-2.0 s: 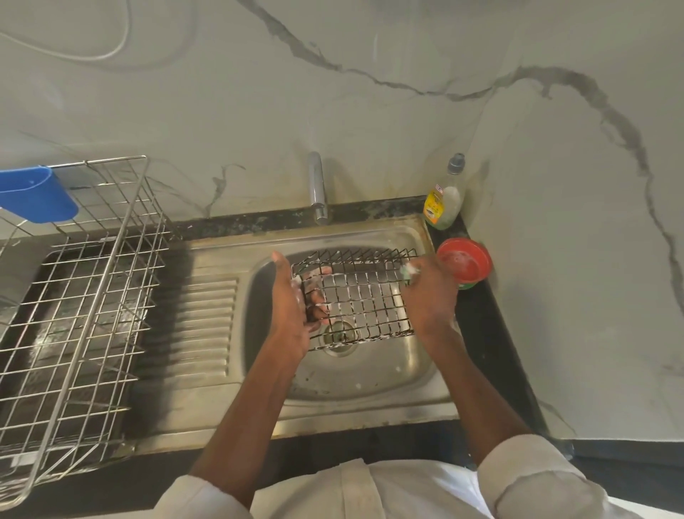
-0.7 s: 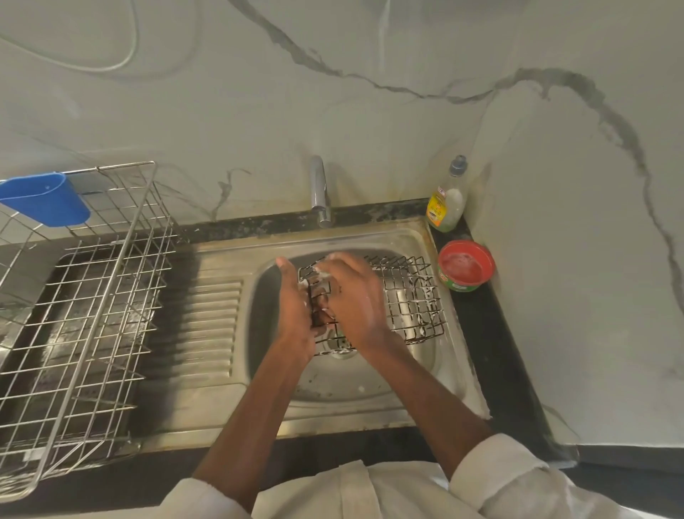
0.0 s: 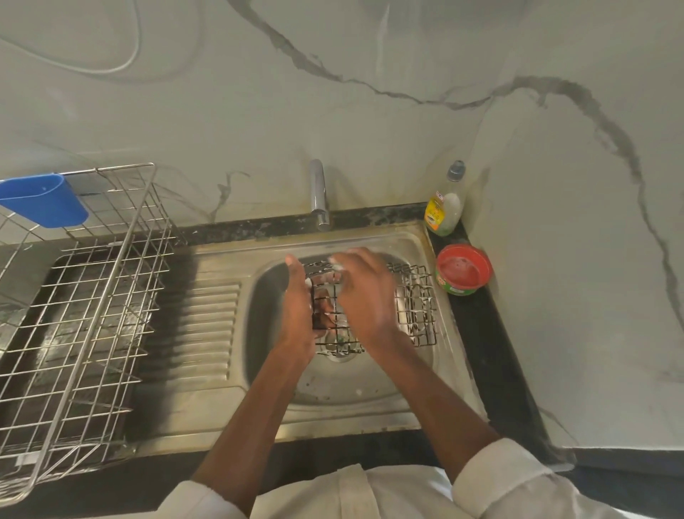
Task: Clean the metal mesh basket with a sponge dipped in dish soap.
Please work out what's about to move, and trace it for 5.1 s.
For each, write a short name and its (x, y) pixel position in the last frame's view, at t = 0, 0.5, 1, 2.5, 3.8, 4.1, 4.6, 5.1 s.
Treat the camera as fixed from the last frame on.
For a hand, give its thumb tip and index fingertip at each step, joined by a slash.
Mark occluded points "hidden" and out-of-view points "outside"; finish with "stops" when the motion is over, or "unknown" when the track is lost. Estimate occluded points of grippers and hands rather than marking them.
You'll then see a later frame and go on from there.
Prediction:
black wire mesh basket: (369, 308) (351, 306) (320, 314) (341, 306) (351, 301) (347, 294) (337, 291) (330, 306)
small green soapy sponge: (336, 263) (424, 276) (390, 302) (421, 276) (290, 318) (272, 331) (319, 362) (350, 350)
left hand: (290, 257)/(344, 280) (256, 274)/(306, 285) (229, 294)/(277, 300) (245, 292)/(283, 298) (253, 300)/(288, 305) (256, 294)/(287, 297) (274, 284)/(284, 292) (261, 291)/(277, 296)
right hand: (352, 273)/(336, 258) (433, 287)/(423, 274) (399, 319)/(388, 293) (421, 279)/(417, 273) (287, 317)/(288, 306) (274, 338)/(270, 327) (333, 354)/(314, 350) (366, 343)/(345, 337)

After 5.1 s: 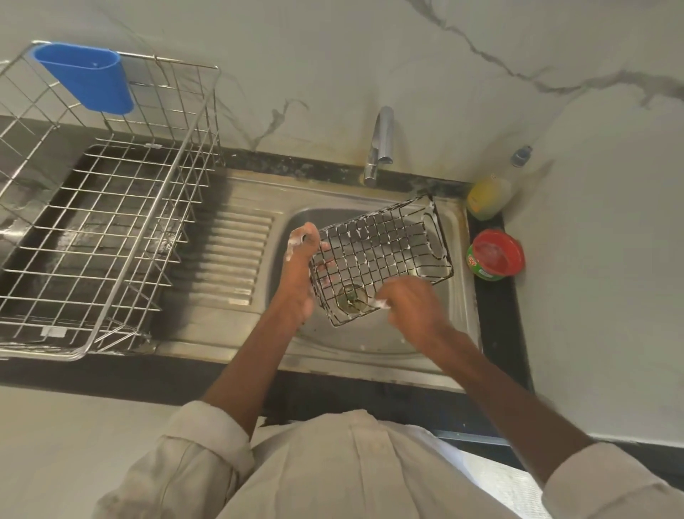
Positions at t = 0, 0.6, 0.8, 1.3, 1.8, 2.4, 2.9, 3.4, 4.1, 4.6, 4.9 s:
black wire mesh basket: (376, 257) (375, 264) (376, 260) (375, 264) (380, 267) (390, 258) (403, 246) (396, 235) (412, 241) (412, 230) (413, 246)
small green soapy sponge: (382, 303) (429, 289) (429, 287) (430, 282) (430, 278) (431, 201) (344, 225) (325, 274) (346, 285) (348, 243) (338, 263)
left hand: (319, 224)/(321, 236) (322, 212)/(324, 215) (322, 205)/(327, 214) (329, 196)/(328, 206) (331, 205)/(329, 207) (316, 211)/(343, 229) (310, 212)/(342, 229) (296, 215)/(323, 219) (322, 205)/(336, 202) (323, 194)/(340, 199) (332, 194)/(346, 200)
right hand: (399, 300)/(379, 290) (452, 304)/(428, 294) (458, 298)/(442, 288) (443, 225)/(433, 223) (440, 275)/(430, 272) (419, 210)/(428, 201) (343, 226)/(346, 221) (330, 268)/(327, 261) (346, 280)/(344, 278) (347, 244)/(345, 238) (343, 267)/(339, 268)

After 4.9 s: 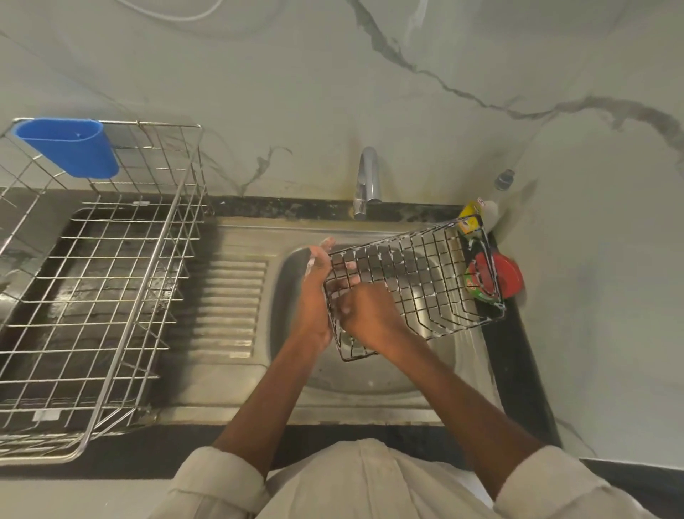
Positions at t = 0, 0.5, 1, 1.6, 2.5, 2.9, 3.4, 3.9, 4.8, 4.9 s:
black wire mesh basket: (411, 286) (425, 292) (414, 294) (421, 294) (411, 297) (406, 295) stops
small green soapy sponge: (338, 307) (357, 267) (355, 330) (370, 292) (382, 298) (396, 323) (404, 284) (409, 281) (399, 261) (392, 267)
left hand: (325, 244)/(339, 244) (340, 245)/(355, 252) (336, 243)/(346, 249) (341, 243)/(356, 244) (340, 246)/(351, 242) (331, 246)/(345, 245) (329, 245)/(347, 251) (330, 247)/(347, 257) (338, 244)/(353, 259) (337, 241)/(352, 256)
right hand: (343, 310)/(339, 312) (358, 278)/(351, 270) (363, 329)/(355, 327) (382, 289)/(374, 284) (396, 287)/(388, 286) (415, 303)/(402, 301) (400, 285)/(406, 277) (413, 286)/(405, 275) (399, 264)/(397, 254) (396, 277)/(389, 270)

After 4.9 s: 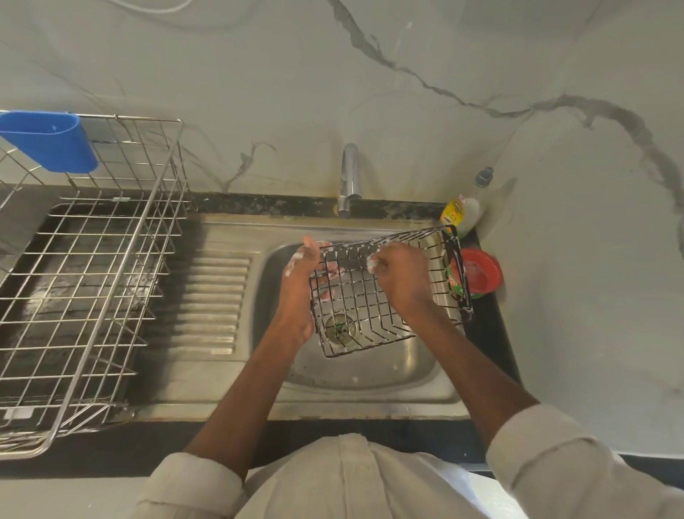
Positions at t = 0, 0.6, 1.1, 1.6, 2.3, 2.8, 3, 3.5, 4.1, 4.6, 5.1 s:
black wire mesh basket: (383, 291) (387, 288) (389, 292) (382, 286) (384, 280) (377, 293) (378, 281) (393, 273) (393, 281) (372, 290) (406, 281)
small green soapy sponge: (373, 263) (391, 265) (407, 266) (399, 304) (403, 256) (411, 265) (415, 269) (380, 272) (341, 276) (408, 282) (345, 321)
left hand: (314, 236)/(332, 251) (320, 232)/(332, 248) (321, 234)/(338, 250) (314, 229)/(328, 248) (321, 218)/(332, 232) (322, 223)/(316, 228) (315, 223)/(325, 236) (312, 225)/(330, 248) (318, 230)/(326, 241) (300, 246)/(310, 245) (346, 248)/(330, 250)
right hand: (377, 273)/(371, 266) (395, 270)/(388, 264) (406, 272)/(403, 263) (407, 302)/(397, 300) (413, 259)/(407, 261) (420, 283)/(415, 284) (425, 270)/(417, 281) (313, 262)/(313, 273) (351, 280)/(341, 282) (418, 291)/(411, 285) (356, 326)/(347, 321)

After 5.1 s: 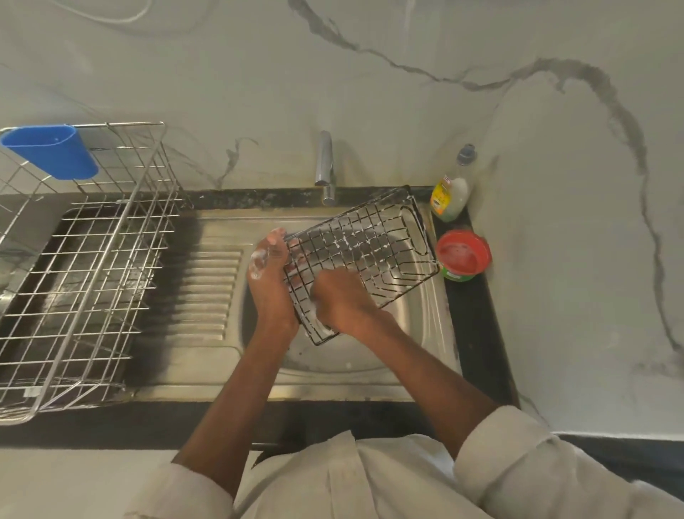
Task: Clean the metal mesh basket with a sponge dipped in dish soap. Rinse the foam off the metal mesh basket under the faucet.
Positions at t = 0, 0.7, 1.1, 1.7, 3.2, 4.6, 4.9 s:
black wire mesh basket: (361, 262) (327, 275) (304, 276) (314, 273) (351, 261) (331, 260) (339, 256)
small green soapy sponge: (314, 305) hidden hidden hidden (317, 308) (456, 262) (456, 262)
left hand: (287, 230)/(292, 235) (267, 223)/(268, 227) (255, 220)/(258, 221) (281, 216)/(278, 216) (262, 226)/(285, 237) (263, 240)/(295, 256) (276, 239)/(284, 252)
right hand: (326, 309)/(317, 304) (384, 271)/(376, 272) (383, 257)/(374, 246) (395, 284)/(388, 284) (308, 306)/(312, 299) (367, 241)/(379, 231) (385, 249)/(384, 215)

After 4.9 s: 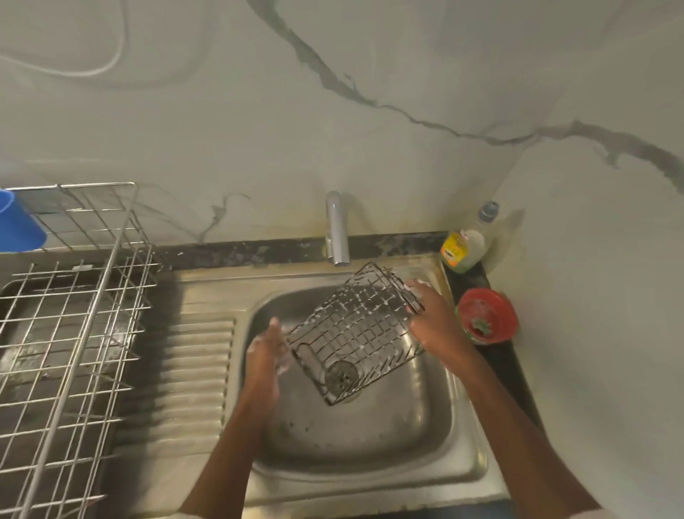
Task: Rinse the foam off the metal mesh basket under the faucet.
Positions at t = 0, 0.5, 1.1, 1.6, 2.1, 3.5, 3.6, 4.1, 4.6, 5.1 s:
black wire mesh basket: (358, 333) (370, 347) (382, 351) (361, 337) (375, 349) (336, 344) (326, 343) (319, 355) (327, 347) (368, 337)
left hand: (281, 313)/(289, 322) (322, 254)/(322, 258) (320, 259)/(356, 266) (344, 267)/(347, 273) (347, 272)/(344, 272) (303, 310)/(314, 278) (284, 324)/(296, 284) (272, 340)/(286, 292) (295, 312)/(312, 286) (331, 287)/(351, 272)
right hand: (412, 325)/(406, 282) (408, 343)/(394, 296) (400, 347)/(400, 304) (364, 317)/(369, 293) (387, 324)/(391, 304) (354, 325)/(334, 295) (336, 306)/(323, 288) (326, 293)/(316, 291) (333, 288)/(318, 280) (351, 318)/(366, 299)

